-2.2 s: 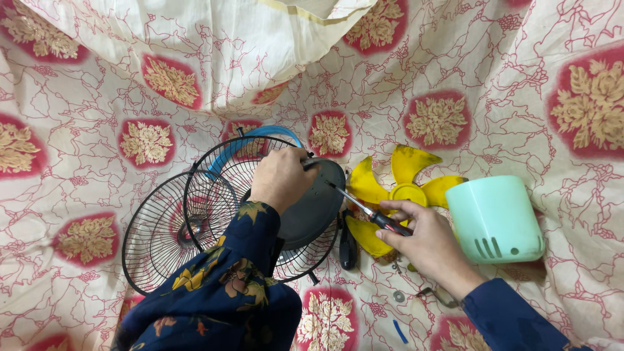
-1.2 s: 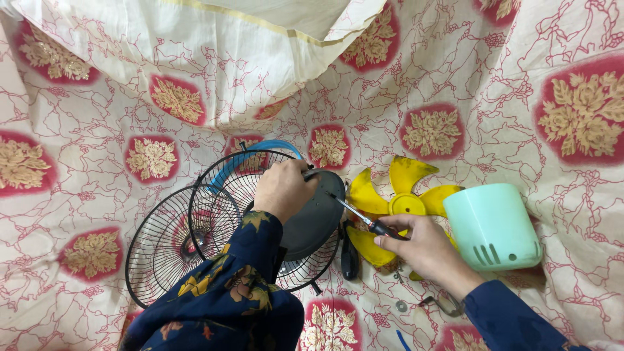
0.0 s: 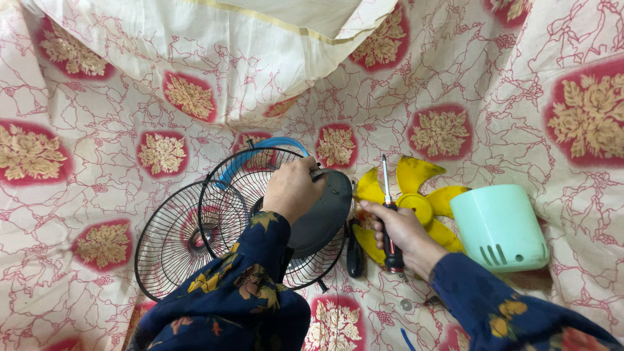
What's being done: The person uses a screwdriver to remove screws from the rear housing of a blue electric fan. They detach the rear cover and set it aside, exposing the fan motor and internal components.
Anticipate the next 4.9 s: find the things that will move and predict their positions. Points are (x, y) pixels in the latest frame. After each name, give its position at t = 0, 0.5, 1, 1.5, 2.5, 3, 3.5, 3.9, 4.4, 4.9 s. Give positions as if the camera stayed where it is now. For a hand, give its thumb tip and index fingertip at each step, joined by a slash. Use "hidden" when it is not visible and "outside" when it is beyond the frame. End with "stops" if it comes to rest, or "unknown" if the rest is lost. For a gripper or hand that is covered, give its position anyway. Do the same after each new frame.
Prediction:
screwdriver with black and red handle: (390, 213) (361, 200) (361, 202) (370, 208) (483, 269) (469, 282) (423, 312) (401, 323) (390, 308) (384, 268)
fan body with grey base, motor and rear grille: (305, 218) (306, 220) (306, 221) (307, 220) (320, 221) (315, 236) (316, 236) (318, 241) (320, 241) (325, 224)
left hand: (323, 176)/(314, 174) (323, 178)/(314, 174) (323, 178)/(314, 175) (323, 178)/(314, 174) (316, 205)/(310, 190) (316, 219)/(306, 202) (316, 223)/(312, 206) (313, 232)/(312, 211) (329, 226)/(317, 191) (323, 199)/(320, 173)
right hand: (364, 206)/(374, 220) (343, 192)/(337, 198) (337, 193)/(338, 201) (345, 204)/(348, 212) (452, 272)/(453, 269) (445, 287)/(443, 280) (402, 320)/(413, 303) (387, 326)/(412, 292) (373, 322)/(395, 289) (380, 282)/(385, 256)

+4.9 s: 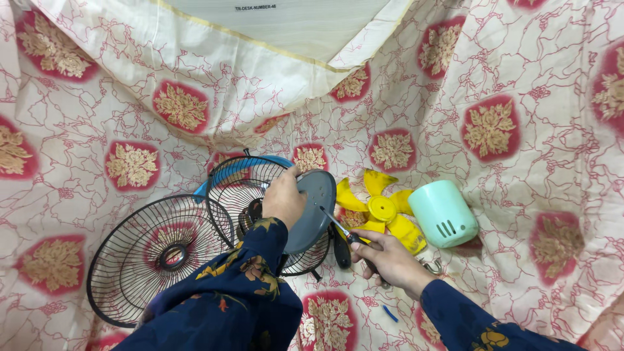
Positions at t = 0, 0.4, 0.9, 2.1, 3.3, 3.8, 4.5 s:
screwdriver with black and red handle: (356, 241) (352, 237) (353, 228) (355, 234) (352, 228) stops
right hand: (356, 248)/(354, 235) (353, 244)/(349, 231) (353, 234)/(354, 221) (367, 229)/(357, 241) (360, 243)/(362, 224) (365, 235)/(360, 227) (365, 228)/(360, 226)

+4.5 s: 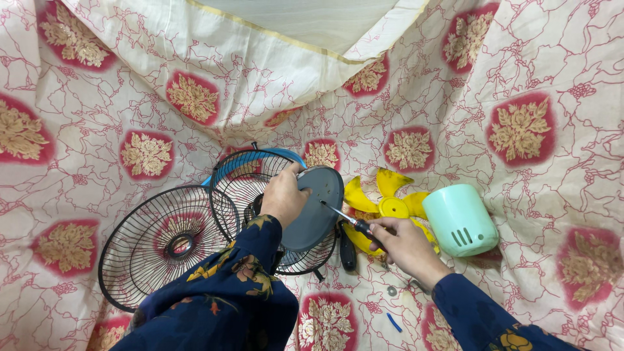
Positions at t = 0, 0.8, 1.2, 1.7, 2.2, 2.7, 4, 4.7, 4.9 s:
right hand: (374, 229)/(369, 227) (370, 232)/(374, 220) (372, 224)/(369, 231) (365, 234)/(372, 223) (370, 235)/(379, 215) (375, 230)/(373, 222) (380, 229)/(369, 227) (382, 222)/(371, 228) (373, 238)/(376, 221)

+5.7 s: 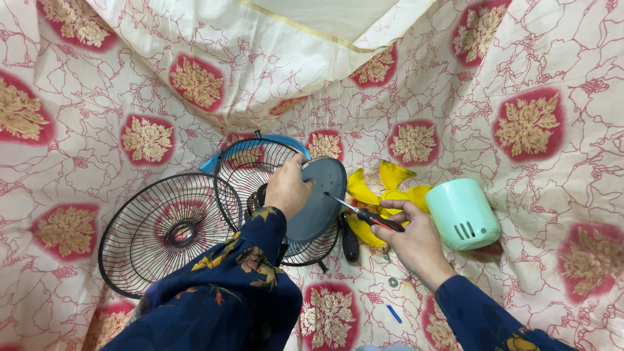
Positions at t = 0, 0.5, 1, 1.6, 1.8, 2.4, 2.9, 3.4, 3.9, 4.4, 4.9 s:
right hand: (377, 229)/(385, 207) (383, 220)/(378, 216) (379, 218)/(380, 222) (376, 225)/(386, 213) (385, 215)/(382, 213) (384, 213)/(375, 219) (375, 223)/(384, 213) (377, 224)/(383, 203) (378, 224)/(385, 207) (386, 215)/(377, 219) (377, 229)/(384, 208)

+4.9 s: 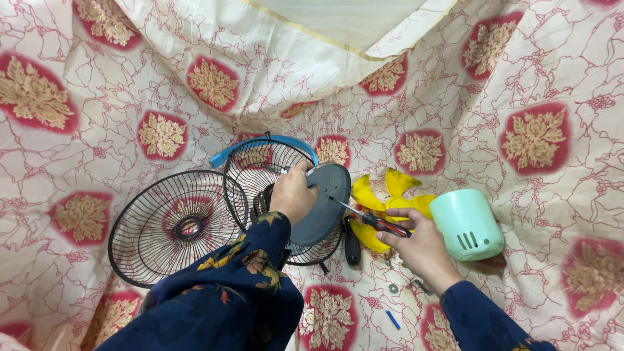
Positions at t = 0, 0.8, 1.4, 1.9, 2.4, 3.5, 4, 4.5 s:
screwdriver with black and red handle: (370, 218) (367, 225) (373, 242) (384, 207) (369, 195) (365, 198) (365, 204) (360, 195)
left hand: (315, 189)/(311, 170) (316, 189)/(310, 171) (327, 194)/(317, 184) (329, 200)/(319, 183) (351, 201)/(338, 193) (340, 215)/(334, 208) (335, 209)/(331, 207) (327, 186)/(314, 192)
right hand: (380, 234)/(388, 213) (374, 234)/(383, 231) (382, 264)/(382, 249) (363, 215)/(360, 218) (352, 203)/(349, 203) (345, 207)/(342, 205) (346, 206)/(346, 207) (338, 200)/(338, 200)

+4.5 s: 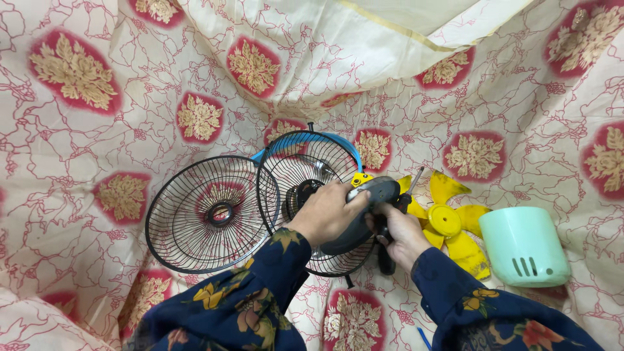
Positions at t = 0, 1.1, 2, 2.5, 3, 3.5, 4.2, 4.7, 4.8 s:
left hand: (368, 195)/(351, 197) (354, 186)/(358, 172) stops
right hand: (376, 206)/(376, 206) (364, 208)/(371, 203) (372, 205)/(369, 208) (363, 208)/(368, 205) (365, 208)/(369, 203) (371, 204)/(370, 202) stops

